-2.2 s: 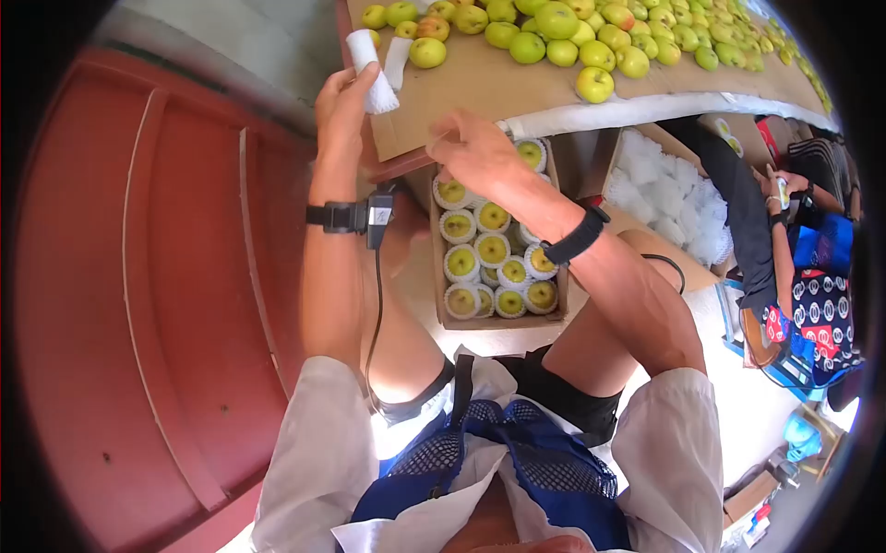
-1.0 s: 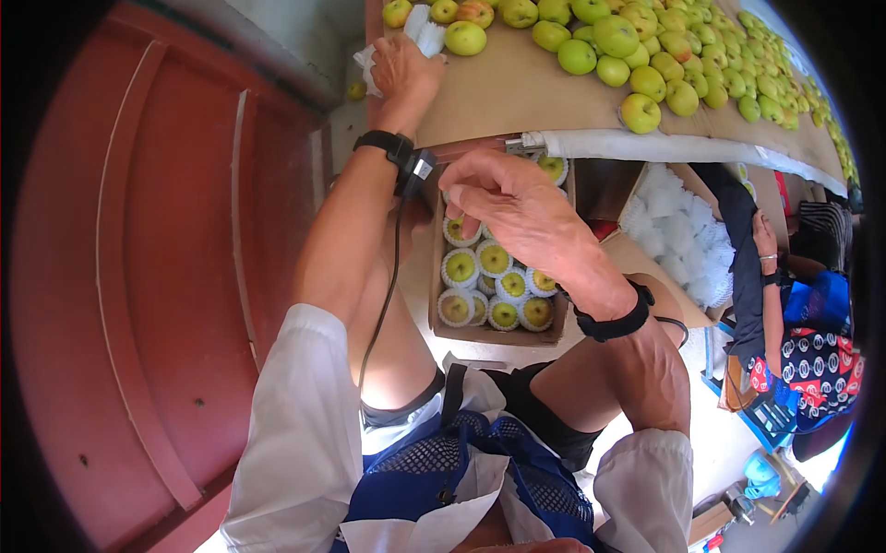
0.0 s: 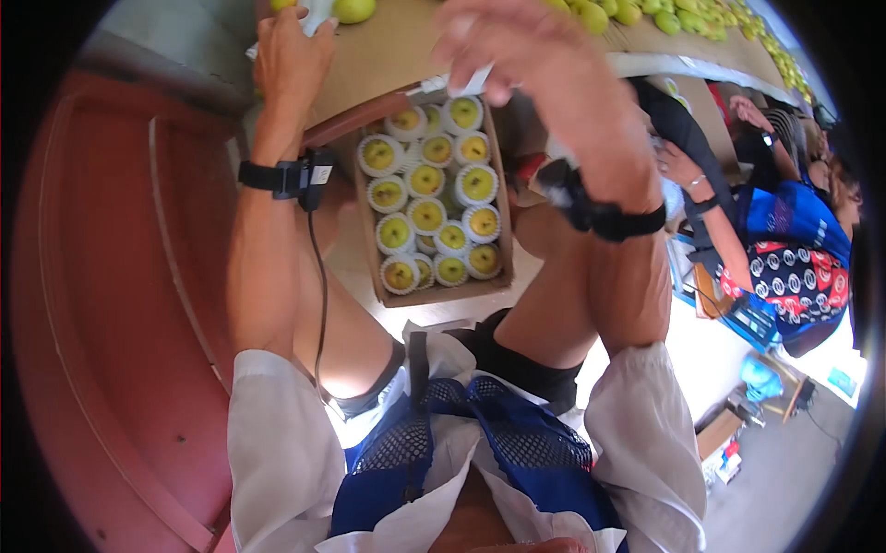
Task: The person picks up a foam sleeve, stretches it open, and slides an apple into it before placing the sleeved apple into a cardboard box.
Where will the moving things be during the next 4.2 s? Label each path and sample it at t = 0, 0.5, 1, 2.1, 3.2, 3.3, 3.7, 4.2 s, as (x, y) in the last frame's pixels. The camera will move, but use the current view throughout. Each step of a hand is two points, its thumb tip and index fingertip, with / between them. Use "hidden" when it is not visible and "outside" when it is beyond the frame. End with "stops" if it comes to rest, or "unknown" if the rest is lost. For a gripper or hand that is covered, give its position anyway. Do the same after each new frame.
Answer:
bunch of white foam sleeves: (623, 160) (623, 160) (623, 160) (623, 160) (609, 153) (605, 154) (597, 149) (609, 153)
left hand: (331, 23)/(300, 14) (351, 1)/outside (364, 13)/(363, 5) (347, 29)/(341, 26) (352, 51)/(342, 45) (327, 48)/(322, 46) (353, 44)/(345, 38) (351, 47)/(344, 43)
right hand: (461, 29)/(442, 33) (614, 76)/(601, 74) (592, 134)/(593, 140) (615, 150)/(619, 149) (611, 144)/(609, 138) (600, 140)/(597, 134) (582, 129)/(589, 122) (642, 144)/(637, 137)

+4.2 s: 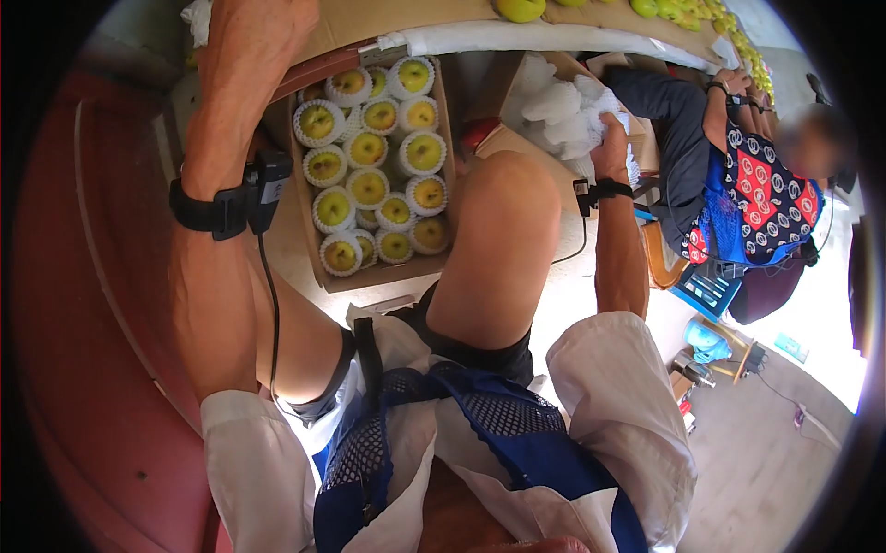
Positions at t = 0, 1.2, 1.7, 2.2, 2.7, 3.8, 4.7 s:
bunch of white foam sleeves: (584, 118) (610, 126) outside outside outside outside outside
right hand: (602, 116)/(596, 109) (673, 135)/(666, 114) outside outside outside outside outside

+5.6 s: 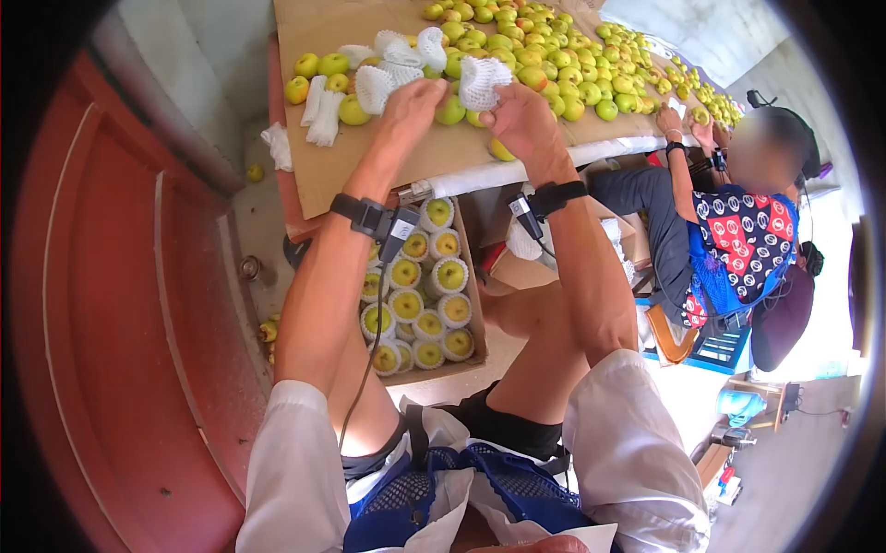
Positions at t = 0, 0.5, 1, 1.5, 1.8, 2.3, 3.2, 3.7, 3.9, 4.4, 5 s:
white foam net sleeve: (483, 82) (491, 99) (496, 124) (489, 121) (480, 114) (488, 125) (474, 112) (478, 110) (471, 111) (470, 120) (454, 119)
left hand: (447, 85)/(447, 89) (469, 92)/(479, 92) (474, 94)/(493, 93) (472, 97)/(485, 96) (457, 93)/(466, 82) (460, 95)/(486, 91) (459, 101)/(449, 97) (469, 124)/(457, 104) (447, 112)/(443, 103) (453, 98)/(456, 102) (421, 92)/(432, 95)
right hand: (494, 94)/(485, 85) (516, 96)/(502, 88) (514, 109)/(496, 103) (510, 104)/(494, 98) (508, 99)/(495, 96) (509, 97)/(492, 90) (489, 107)/(488, 107) (492, 106)/(484, 108) (496, 103)/(487, 104) (488, 108)/(480, 111) (481, 123)/(475, 130)

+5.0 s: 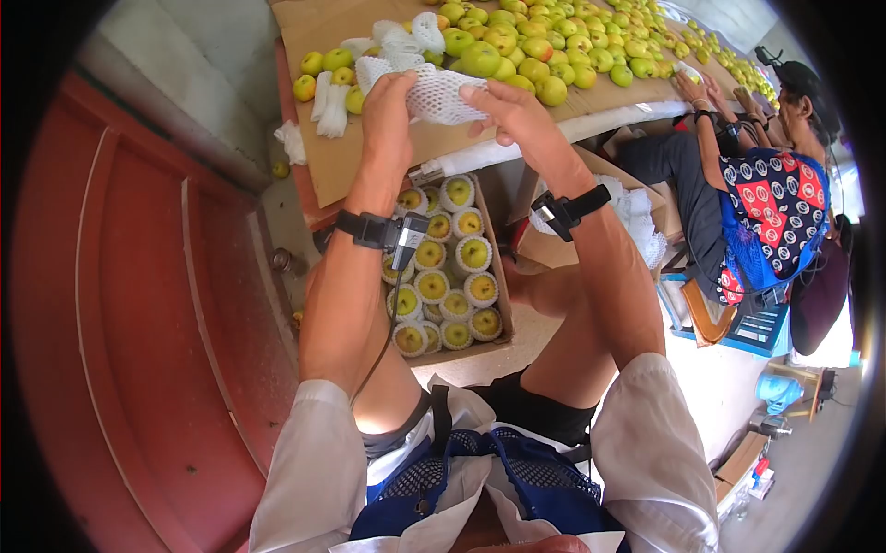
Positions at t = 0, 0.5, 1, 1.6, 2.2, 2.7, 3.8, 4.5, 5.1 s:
white foam net sleeve: (444, 97) (470, 71) (432, 85) (462, 104) (443, 114) (454, 105) (356, 117) (343, 130) (353, 140)
left hand: (408, 75)/(421, 76) (447, 83)/(452, 97) (437, 77)/(430, 63) (460, 92)/(456, 78) (445, 93)/(458, 93) (440, 82)/(464, 85) (327, 81)/(347, 83) (337, 99)/(334, 94) (364, 115)/(361, 107)
right hand: (469, 96)/(468, 105) (498, 71)/(494, 73) (460, 108)/(460, 118) (472, 90)/(471, 84) (457, 119)/(460, 96) (452, 118)/(442, 127) (419, 167)/(421, 170) (427, 107)/(434, 100) (413, 117)/(425, 109)

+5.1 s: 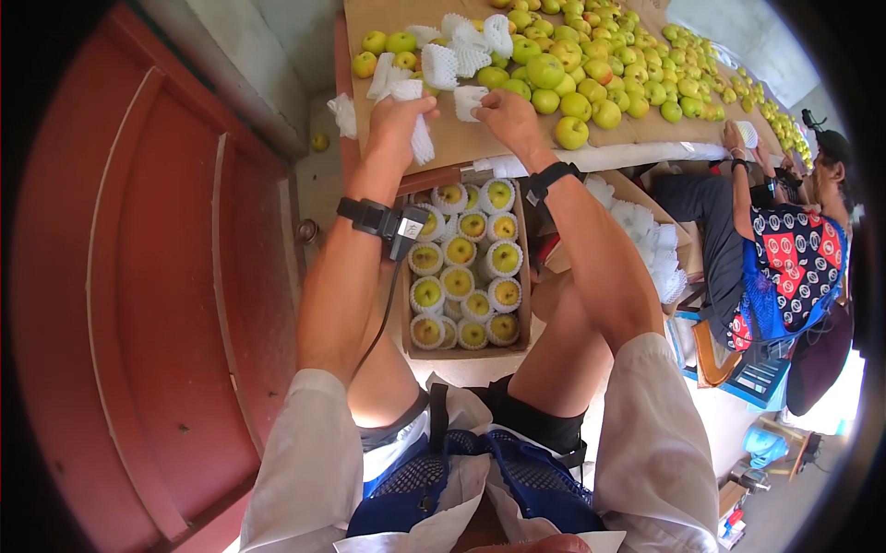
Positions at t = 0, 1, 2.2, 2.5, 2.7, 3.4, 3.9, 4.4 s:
white foam net sleeve: (414, 122) (452, 122) (450, 126) (448, 129) (445, 127) (455, 140) (435, 134) (432, 130)
white foam net sleeve: (469, 102) (502, 94) (491, 109) (496, 104) (506, 105) (502, 111) (489, 112) (490, 124)
left hand: (430, 99)/(427, 91) (467, 91)/(470, 89) (452, 94)/(458, 88) (457, 96)/(464, 96) (456, 91)/(464, 87) (483, 114)/(485, 103) (463, 103)/(465, 96) (456, 91)/(461, 89)
right hand: (475, 112)/(486, 107) (507, 94)/(509, 97) (526, 94)/(520, 96) (528, 87)/(533, 92) (530, 92)/(521, 95) (529, 94)/(521, 100) (518, 95)/(519, 86) (500, 124)/(494, 111)

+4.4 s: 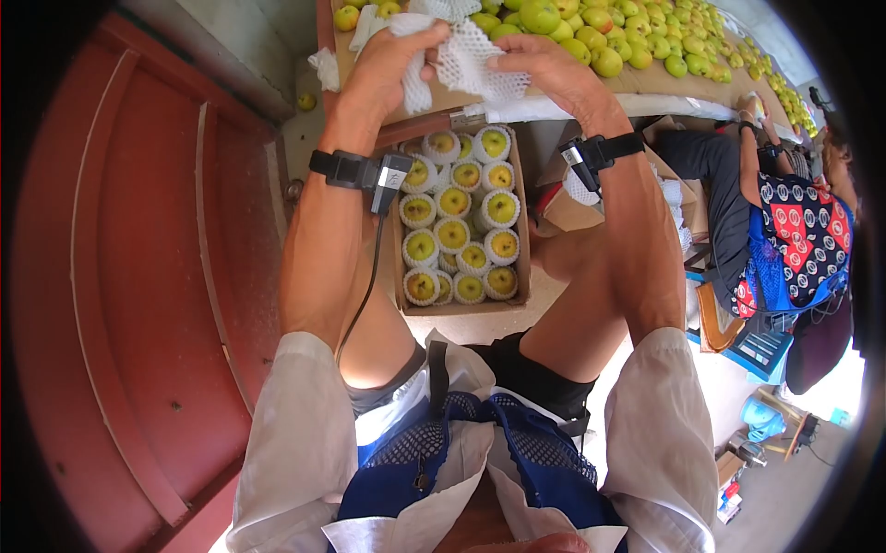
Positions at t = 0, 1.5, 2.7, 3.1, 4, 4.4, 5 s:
white foam net sleeve: (415, 72) (449, 67) (458, 67) (468, 61) (443, 51) (437, 46) (352, 45)
white foam net sleeve: (479, 64) (470, 25) (464, 56) (471, 55) (448, 53) (443, 49) (357, 47)
left hand: (440, 30)/(446, 29) (462, 25)/(466, 26) (455, 21)/(462, 23) (482, 28)/(488, 31) outside/(437, 22) (438, 2)/(453, 8) (367, 18)/(365, 20)
right hand: (490, 64)/(484, 52) (470, 46)/(486, 21) (449, 73)/(474, 35) (454, 85)/(454, 75) (443, 105)/(455, 107) (428, 87)/(439, 92) (444, 63)/(449, 63)

